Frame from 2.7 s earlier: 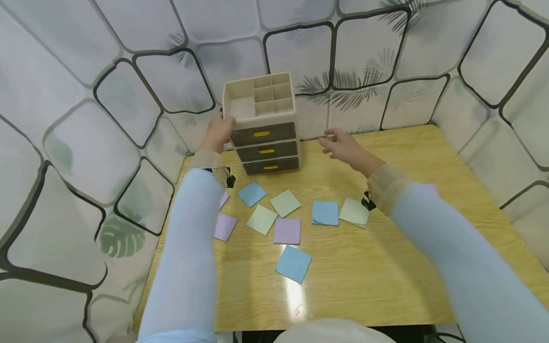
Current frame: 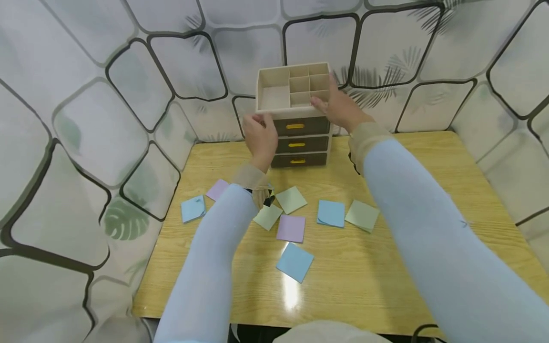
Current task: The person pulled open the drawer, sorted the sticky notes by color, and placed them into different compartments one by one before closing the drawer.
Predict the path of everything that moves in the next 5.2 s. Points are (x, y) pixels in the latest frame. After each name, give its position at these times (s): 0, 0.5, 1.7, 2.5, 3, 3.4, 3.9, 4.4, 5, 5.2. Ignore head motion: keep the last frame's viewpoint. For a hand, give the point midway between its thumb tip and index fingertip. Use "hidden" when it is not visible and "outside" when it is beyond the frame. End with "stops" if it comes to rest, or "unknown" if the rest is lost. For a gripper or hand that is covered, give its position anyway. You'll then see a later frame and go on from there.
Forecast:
translucent gray drawer with gold handle: (295, 126) (296, 126) (298, 127) (297, 143) (299, 153) stops
left hand: (264, 117) (285, 126) (295, 128) (297, 147) (299, 160) (295, 163) (295, 163) (275, 165) (265, 162) (266, 162)
right hand: (320, 84) (328, 101) (327, 106) (327, 107) (327, 109) (326, 107) (328, 107) (342, 108) (389, 163) (403, 172)

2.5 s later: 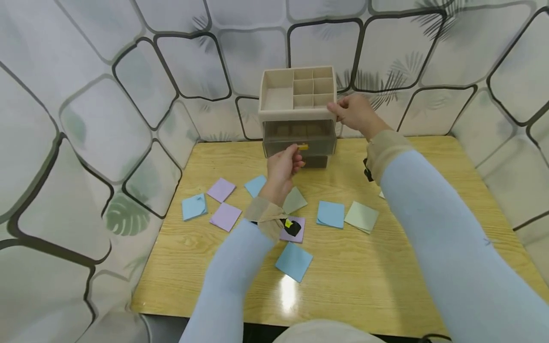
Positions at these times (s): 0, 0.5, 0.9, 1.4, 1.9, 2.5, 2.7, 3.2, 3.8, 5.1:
translucent gray drawer with gold handle: (299, 144) (301, 154) stops
pale green sticky note pad: (382, 194) (382, 194) (382, 194) (382, 194) (382, 194) (382, 194) (382, 194) (382, 194) (398, 186) (393, 174)
left hand: (299, 148) (300, 161) (296, 163) (296, 164) (277, 165) (267, 162) (268, 162) (270, 161) stops
right hand: (329, 110) (329, 112) (329, 109) (330, 110) (344, 110) (389, 166) (403, 175) (400, 185) (398, 188) (397, 170)

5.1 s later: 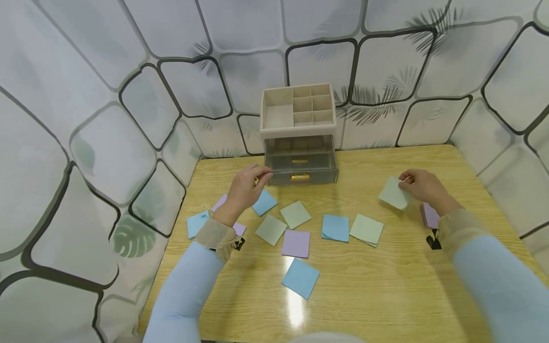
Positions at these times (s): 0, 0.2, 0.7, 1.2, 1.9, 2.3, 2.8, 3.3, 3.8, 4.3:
pale green sticky note pad: (395, 193) (392, 174) (361, 142) (328, 139) (313, 153) (315, 158) (316, 160) (316, 161) (301, 163) (299, 165)
right hand: (398, 181) (396, 160) (365, 126) (331, 123) (309, 140) (311, 147) (314, 151) (313, 153) (299, 155) (297, 157)

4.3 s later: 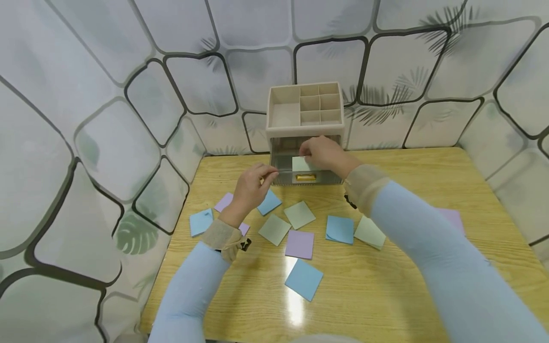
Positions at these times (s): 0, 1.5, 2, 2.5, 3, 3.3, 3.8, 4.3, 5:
pale green sticky note pad: (371, 232) (371, 232) (371, 232) (371, 232) (371, 231) (371, 232) (371, 232) (376, 228) (389, 191)
right hand: (303, 157) (380, 203) (375, 225) (375, 229) (375, 232) (374, 230) (374, 231) (377, 224) (394, 183)

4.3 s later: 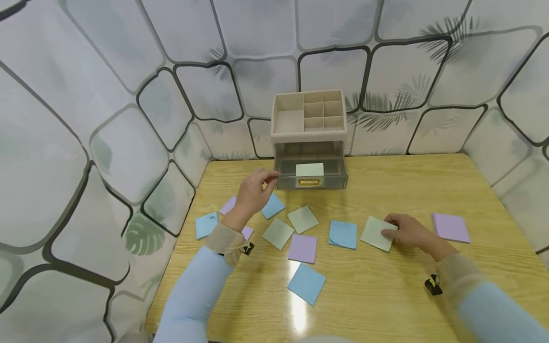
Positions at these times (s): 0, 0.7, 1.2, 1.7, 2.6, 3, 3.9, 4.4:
pale green sticky note pad: (378, 233) (391, 196) (387, 159) (367, 151) (334, 149) (327, 151) (315, 156) (309, 164)
right hand: (381, 230) (397, 189) (399, 152) (378, 142) (345, 139) (335, 140) (321, 142) (312, 152)

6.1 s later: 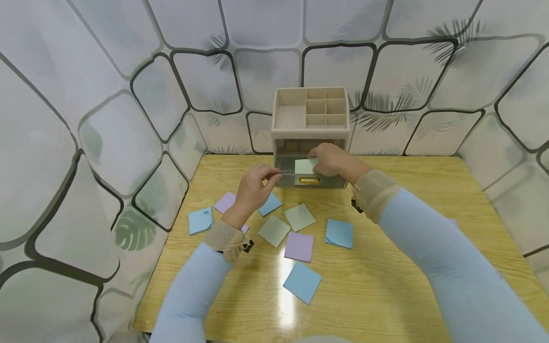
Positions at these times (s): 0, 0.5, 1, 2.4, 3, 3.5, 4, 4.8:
left hand: (281, 175) (281, 175) (281, 175) (274, 174) (259, 191) (261, 215) (269, 230) (271, 233)
right hand: (310, 164) (310, 164) (312, 164) (344, 176) (348, 178) (345, 177) stops

